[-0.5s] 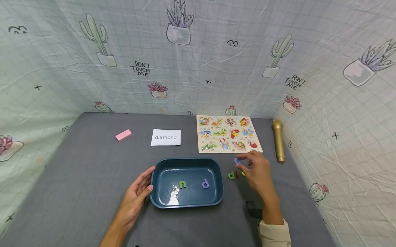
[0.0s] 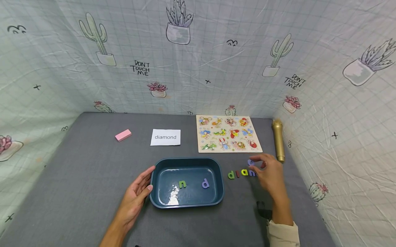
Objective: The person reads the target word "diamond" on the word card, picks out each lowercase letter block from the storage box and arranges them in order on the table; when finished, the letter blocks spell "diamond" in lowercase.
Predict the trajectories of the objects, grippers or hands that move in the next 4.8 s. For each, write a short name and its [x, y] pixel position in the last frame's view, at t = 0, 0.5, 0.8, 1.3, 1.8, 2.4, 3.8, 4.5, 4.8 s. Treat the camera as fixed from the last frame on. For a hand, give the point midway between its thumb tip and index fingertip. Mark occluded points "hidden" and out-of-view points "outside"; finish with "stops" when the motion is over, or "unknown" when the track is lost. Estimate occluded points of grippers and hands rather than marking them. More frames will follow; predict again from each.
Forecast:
purple letter o block: [251, 162] [263, 166] [266, 171] stops
right hand: [250, 164] [262, 168] [264, 172] [264, 175] [264, 173] [252, 167] [183, 184] [179, 187] [178, 188]

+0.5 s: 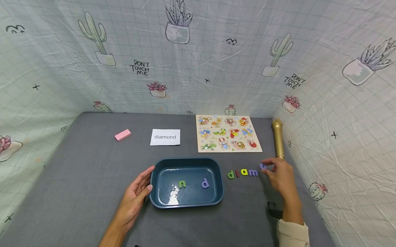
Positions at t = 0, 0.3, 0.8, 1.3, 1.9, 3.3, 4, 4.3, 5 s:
right hand: [262, 167] [264, 172] [264, 175] [264, 173] [251, 166] [183, 184] [179, 186] [178, 188] [182, 184]

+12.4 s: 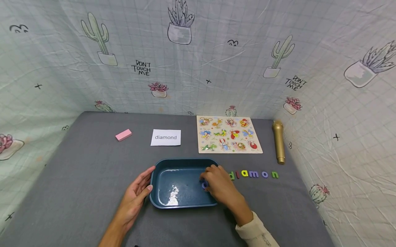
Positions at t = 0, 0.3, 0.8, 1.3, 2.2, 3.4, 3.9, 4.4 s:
purple letter d block: [205, 184] [204, 183] [205, 180] [216, 173] [242, 167] [268, 170] [278, 172] [284, 174]
right hand: [201, 186] [201, 185] [202, 182] [213, 174] [240, 169] [267, 172] [277, 175] [283, 177]

